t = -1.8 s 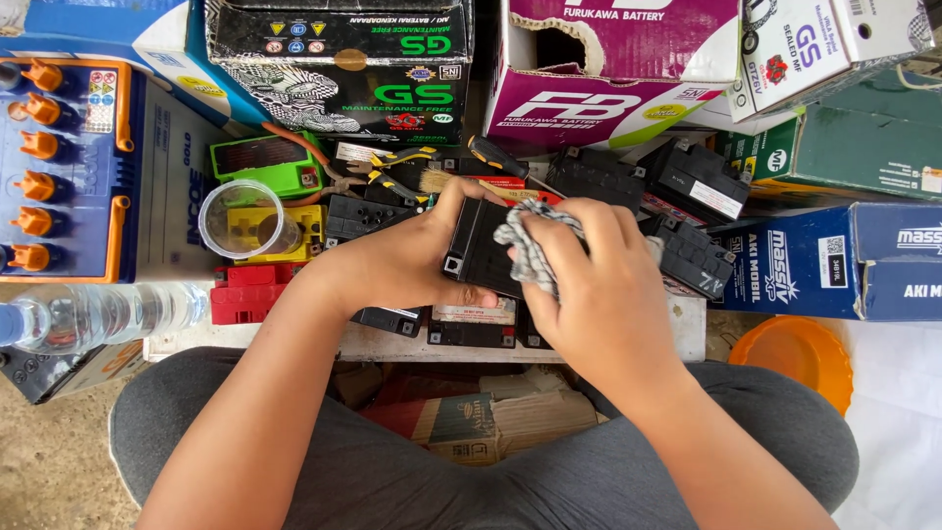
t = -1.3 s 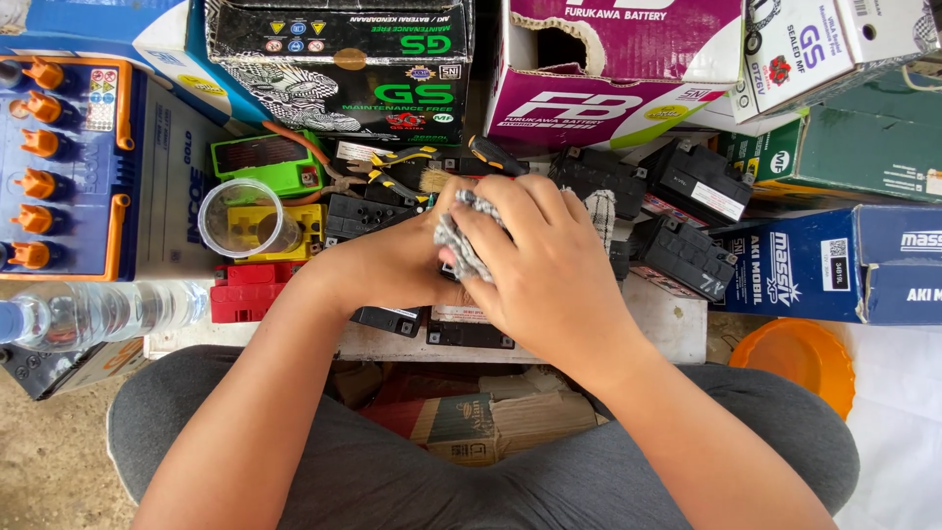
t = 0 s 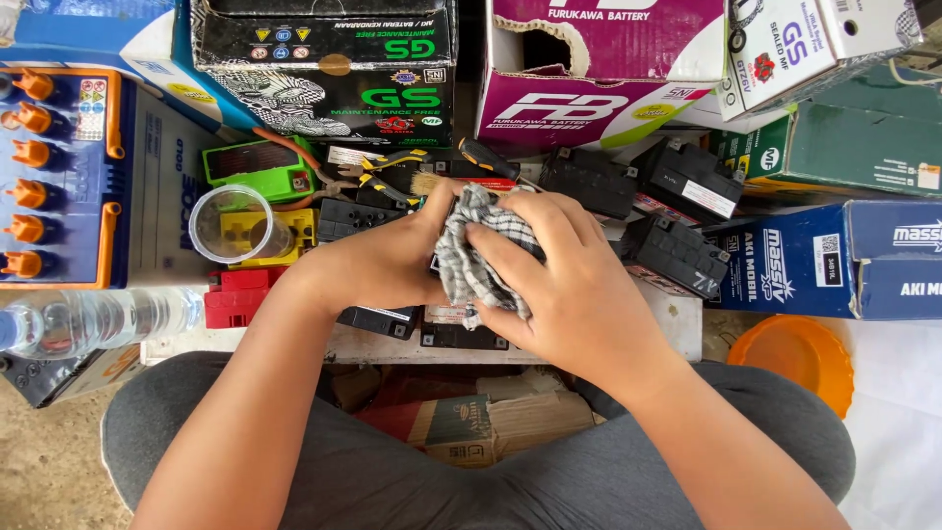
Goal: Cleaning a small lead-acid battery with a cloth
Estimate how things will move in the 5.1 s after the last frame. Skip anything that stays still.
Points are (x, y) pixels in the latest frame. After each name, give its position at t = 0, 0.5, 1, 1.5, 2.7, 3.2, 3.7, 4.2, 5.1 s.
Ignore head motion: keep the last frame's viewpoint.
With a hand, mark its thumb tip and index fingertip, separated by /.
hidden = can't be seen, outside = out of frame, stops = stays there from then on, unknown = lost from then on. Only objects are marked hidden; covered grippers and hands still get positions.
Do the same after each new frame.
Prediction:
small black lead-acid battery: (497, 247) (466, 243) (467, 245) (469, 248) hidden hidden (474, 245) stops
grey and white checked cloth: (480, 253) (479, 256) (469, 252) (528, 213) (458, 244) (453, 247) (524, 275) (464, 249) (510, 275)
right hand: (482, 293)/(478, 232) (491, 286)/(474, 230) (476, 308)/(461, 233) (496, 245)/(522, 171) (464, 284)/(452, 228) (466, 285)/(447, 229) (525, 302)/(521, 262) (458, 279)/(462, 233) (519, 313)/(510, 265)

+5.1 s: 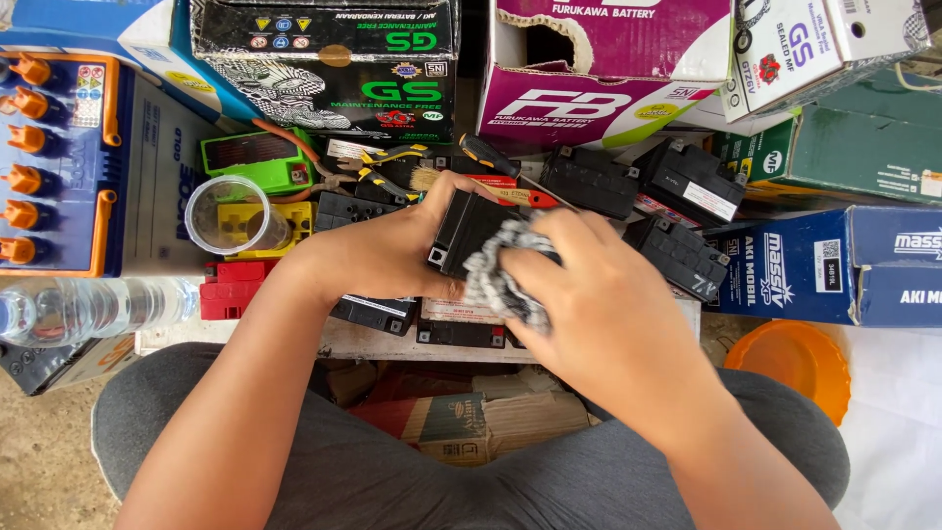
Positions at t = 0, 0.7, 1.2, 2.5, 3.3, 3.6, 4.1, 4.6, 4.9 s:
small black lead-acid battery: (477, 240) (474, 244) (495, 244) (473, 297) (446, 284) (460, 344) (435, 298) (454, 293) (470, 347)
grey and white checked cloth: (509, 272) (498, 287) (601, 277) (552, 272) (465, 368) (546, 260) (495, 344) (479, 377) (529, 297)
left hand: (469, 297)/(492, 204) (532, 329)/(421, 252) (514, 299)/(435, 208) (474, 303)/(471, 202) (375, 262)/(461, 246) (395, 290)/(484, 278) (366, 251)/(450, 236) (383, 259)/(477, 256) (460, 298)/(506, 301)
right hand: (517, 311)/(509, 262) (508, 330)/(494, 269) (583, 306)/(572, 261) (522, 294)/(541, 244) (452, 417)/(469, 347) (525, 266)/(553, 217) (485, 396)/(486, 323) (491, 435)/(462, 369) (508, 308)/(519, 261)

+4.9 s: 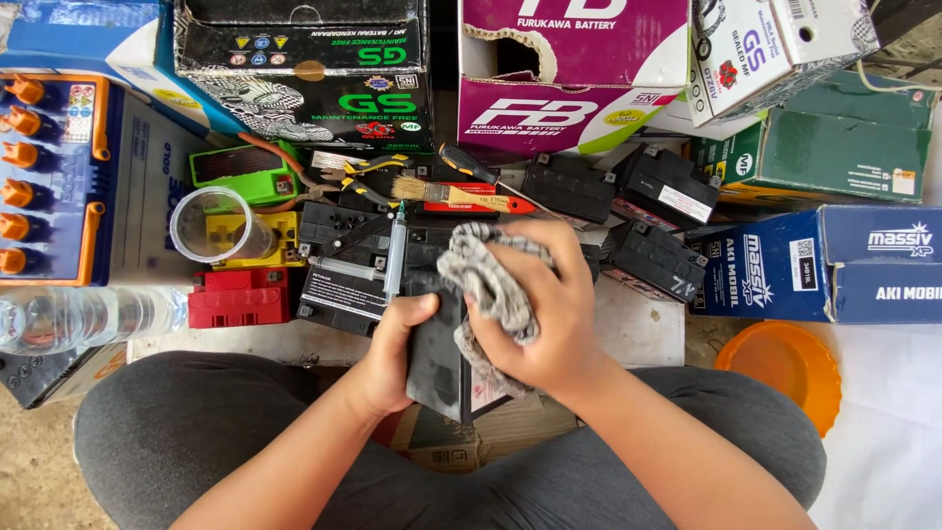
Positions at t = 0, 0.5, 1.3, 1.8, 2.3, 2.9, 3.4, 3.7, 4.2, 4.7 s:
small black lead-acid battery: (446, 346) (455, 349) (478, 361) (424, 339) (458, 371) (422, 371) (430, 353) (416, 265) (476, 367) (424, 327)
grey and white checked cloth: (492, 291) (506, 277) (542, 269) (459, 304) (506, 305) (464, 315) (476, 309) (418, 308) (552, 260) (480, 315)
left hand: (435, 297)/(483, 301) (453, 304)/(492, 318) (489, 355)/(490, 279) (426, 269)/(475, 276) (484, 343)/(507, 313) (433, 303)/(475, 265) (431, 308)/(470, 271) (350, 254)/(405, 257) (480, 372)/(480, 298) (416, 271)/(458, 250)
right hand: (471, 303)/(482, 257) (493, 283)/(505, 243) (542, 270)/(548, 234) (453, 381)/(464, 318) (503, 324)/(518, 269) (461, 365)/(473, 296) (479, 349)/(503, 287) (438, 420)/(445, 351) (556, 269)/(576, 226) (472, 345)/(486, 302)

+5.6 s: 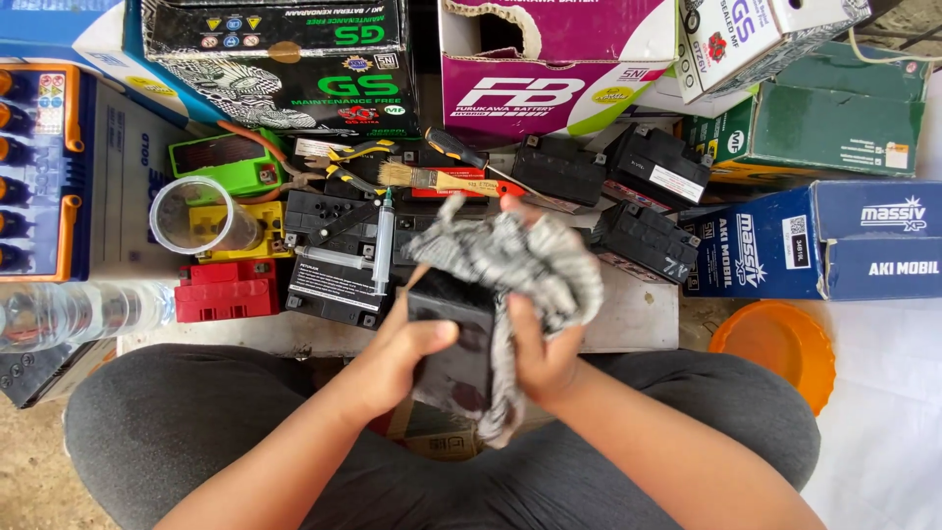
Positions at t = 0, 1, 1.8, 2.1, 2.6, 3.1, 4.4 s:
small black lead-acid battery: (453, 346) (419, 350) (406, 286) (435, 331) (387, 243) (405, 246) (469, 238)
grey and white checked cloth: (527, 280) (460, 290) (439, 303) (485, 284) (420, 402) (444, 341) (535, 251)
left hand: (466, 333)/(465, 261) (393, 289)/(463, 291) (371, 232)/(432, 232) (433, 287)/(469, 297) (304, 198)/(377, 194) (368, 210)/(440, 205) (432, 319)/(445, 173)
right hand: (513, 282)/(532, 232) (443, 299)/(457, 232) (426, 334)/(440, 279) (463, 272)/(465, 224) (418, 425)/(407, 393) (431, 343)/(435, 303) (524, 214)/(489, 179)

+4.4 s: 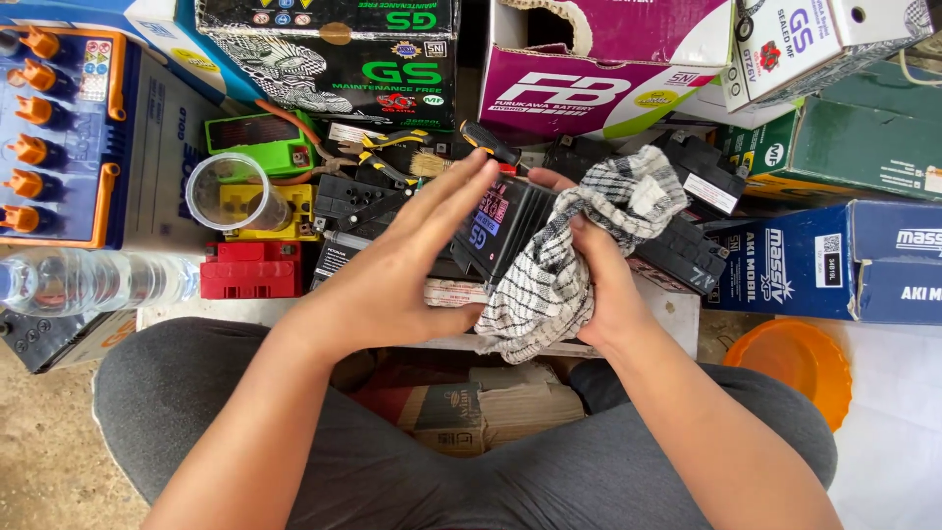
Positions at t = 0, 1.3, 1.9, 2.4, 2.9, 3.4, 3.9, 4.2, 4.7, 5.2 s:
small black lead-acid battery: (508, 236) (492, 223) (468, 224) (469, 239) (476, 245) (479, 240) (482, 234) (481, 245) (465, 223) (476, 206)
grey and white checked cloth: (574, 253) (696, 146) (490, 211) (464, 153) (457, 173) (463, 238) (477, 143) (503, 157) (521, 165) (551, 154)
left hand: (465, 313)/(495, 168) (495, 283)/(477, 175) (482, 283)/(471, 181) (482, 290)/(458, 174) (485, 287)/(469, 177) (472, 294)/(463, 177) (470, 283)/(469, 168) (463, 294)/(469, 177) (441, 258)/(454, 171) (482, 265)/(458, 131)
right hand: (567, 214)/(531, 178) (844, 111)/(851, 35) (498, 271)/(479, 176) (468, 175)/(458, 87) (448, 195)/(466, 146) (480, 256)/(447, 204) (475, 147)/(473, 107) (498, 142)/(511, 115) (473, 198)/(521, 109) (522, 154)/(550, 114)

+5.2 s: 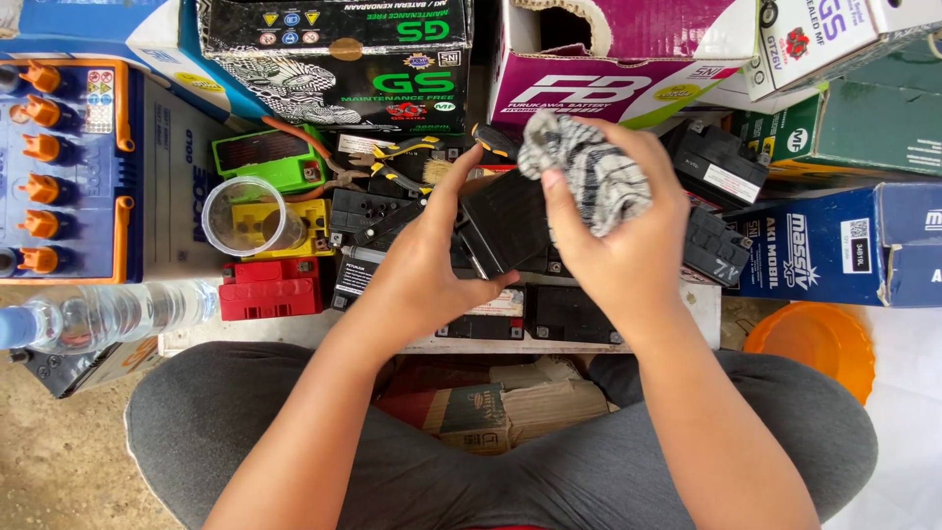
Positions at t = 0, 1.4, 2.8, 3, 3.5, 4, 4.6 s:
grey and white checked cloth: (586, 171) (487, 211) (539, 181) (566, 179) (511, 195) (487, 241) (496, 246)
left hand: (513, 283)/(483, 148) (496, 276)/(496, 162) (502, 280)/(489, 141) (506, 279)/(495, 140) (487, 286)/(489, 144) (463, 281)/(498, 150) (475, 279)/(509, 172)
right hand: (555, 172)/(584, 130) (432, 236)/(483, 167) (529, 203)/(536, 156) (552, 184)/(570, 153) (502, 218)/(508, 170) (486, 271)/(471, 229) (490, 286)/(475, 235)

